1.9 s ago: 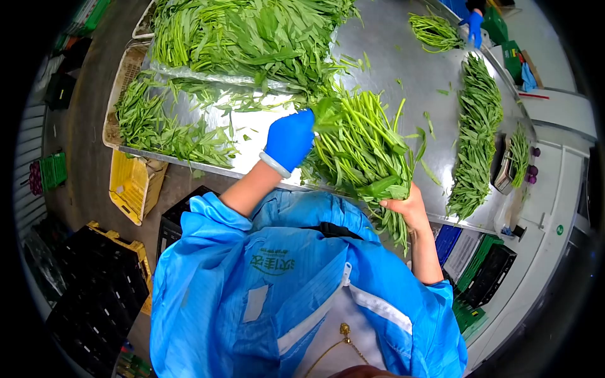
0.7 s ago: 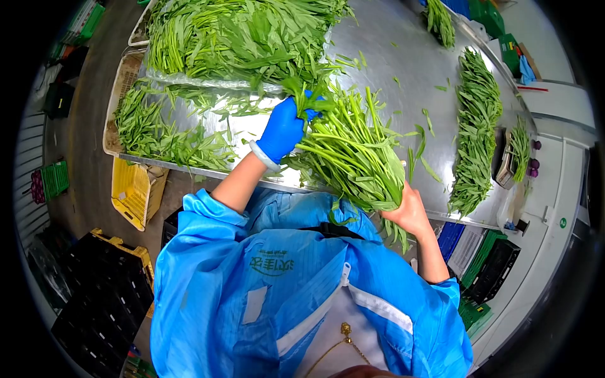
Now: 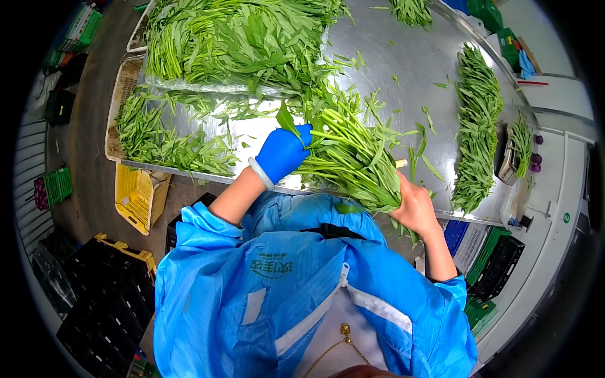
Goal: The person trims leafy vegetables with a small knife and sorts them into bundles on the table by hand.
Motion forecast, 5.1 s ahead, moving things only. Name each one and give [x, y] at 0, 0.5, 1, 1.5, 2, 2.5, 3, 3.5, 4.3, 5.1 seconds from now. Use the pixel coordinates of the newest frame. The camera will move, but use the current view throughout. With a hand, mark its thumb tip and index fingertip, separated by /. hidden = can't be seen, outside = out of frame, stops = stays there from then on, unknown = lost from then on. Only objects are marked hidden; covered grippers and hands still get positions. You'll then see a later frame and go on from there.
bunch of water spinach: [354, 161] [350, 183] [350, 183] [349, 183] [349, 179] [353, 175] [365, 168] [373, 166] [363, 169] [379, 158]
left hand: [305, 151]/[308, 139] [310, 144]/[319, 125] [299, 154]/[305, 140] [287, 152]/[289, 134] [301, 136]/[301, 124] [276, 118]/[288, 108] [271, 97]/[273, 91] [304, 96]/[301, 94] [351, 134]/[357, 136] [323, 117]/[326, 114]
right hand: [387, 205]/[392, 169] [401, 212]/[384, 184] [402, 206]/[382, 183] [403, 205]/[384, 178] [401, 212]/[389, 175] [384, 212]/[391, 177] [386, 216]/[390, 187] [389, 216]/[393, 188] [383, 207]/[387, 174] [400, 193]/[388, 200]

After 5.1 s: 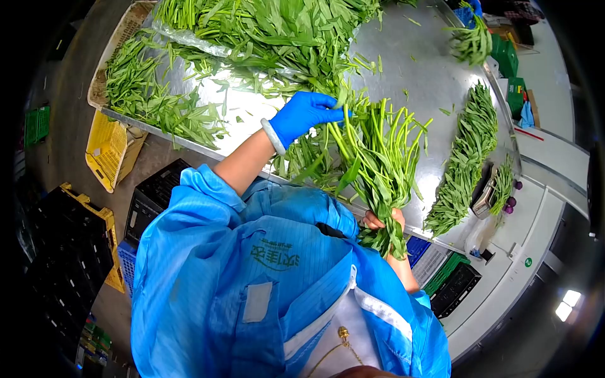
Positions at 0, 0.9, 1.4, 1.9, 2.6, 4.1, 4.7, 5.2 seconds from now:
bunch of water spinach: [383, 170] [392, 175] [393, 168] [386, 171] [370, 164] [362, 168] [331, 175] [324, 182]
left hand: [344, 115]/[346, 112] [298, 63]/[302, 64] [323, 86]/[326, 88] [360, 150]/[353, 145] [316, 149]/[307, 153] [311, 122]/[332, 95] [330, 108]/[349, 116] [285, 79]/[301, 90]
right hand: [395, 210]/[381, 213] [403, 221]/[398, 227] [409, 220]/[395, 215] [397, 213]/[381, 194] [376, 215]/[383, 178] [378, 222]/[377, 184] [385, 221]/[379, 183] [380, 225]/[369, 187]

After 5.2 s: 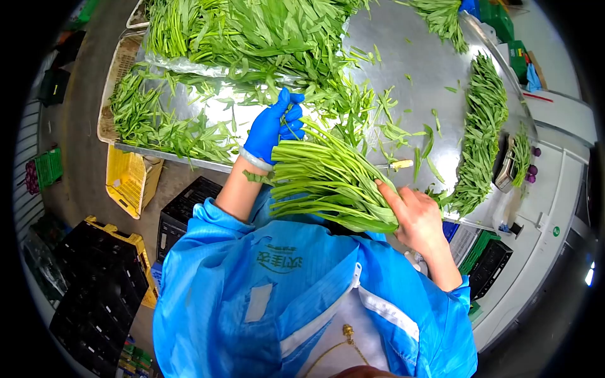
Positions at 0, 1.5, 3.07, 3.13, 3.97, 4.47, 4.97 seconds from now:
bunch of water spinach: [338, 183] [413, 165] [340, 165] [338, 158] [419, 163] [460, 143] [451, 148]
left hand: [284, 90]/[301, 98] [282, 111]/[273, 104] [335, 116]/[356, 88] [326, 107]/[347, 78] [434, 131]/[427, 109] [453, 170]/[465, 172] [439, 166]/[437, 166]
right hand: [399, 218]/[381, 183] [419, 208]/[422, 183] [379, 201]/[396, 159] [394, 190]/[407, 158] [435, 133]/[426, 125] [445, 174]/[439, 169] [443, 178]/[438, 166]

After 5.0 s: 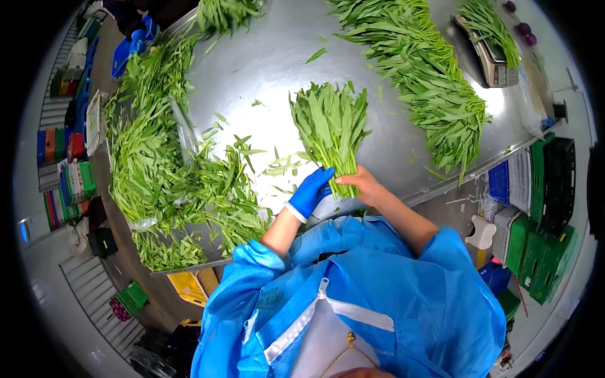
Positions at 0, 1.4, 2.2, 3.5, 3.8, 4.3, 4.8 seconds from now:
bunch of water spinach: [331, 132] [300, 128] [309, 135] [388, 78] [355, 114] [351, 115] [360, 115]
smaller bunch of water spinach: hidden hidden hidden [267, 111] [294, 120] [289, 118] [292, 107]
left hand: [325, 170]/[336, 165] [307, 171]/[315, 162] [306, 173]/[316, 169] [288, 152]/[288, 128] [314, 155]/[320, 140] [307, 150]/[308, 131] [295, 149]/[277, 141]
right hand: [338, 180]/[331, 167] [317, 174]/[312, 170] [337, 170]/[331, 164] [381, 130]/[376, 116] [348, 151]/[347, 149] [342, 158]/[341, 150] [346, 161]/[346, 154]

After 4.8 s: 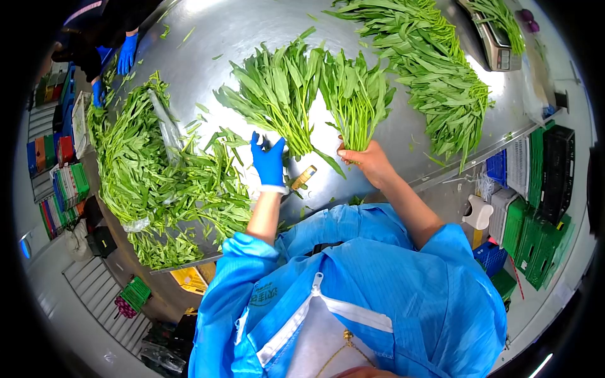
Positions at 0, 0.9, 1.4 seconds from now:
bunch of water spinach: [355, 102] [351, 112] [348, 112]
left hand: [284, 141]/[265, 132] [323, 165]/[322, 165] [334, 150]/[328, 132]
right hand: [341, 153]/[340, 145] [341, 149]/[336, 143] [337, 160]/[335, 158]

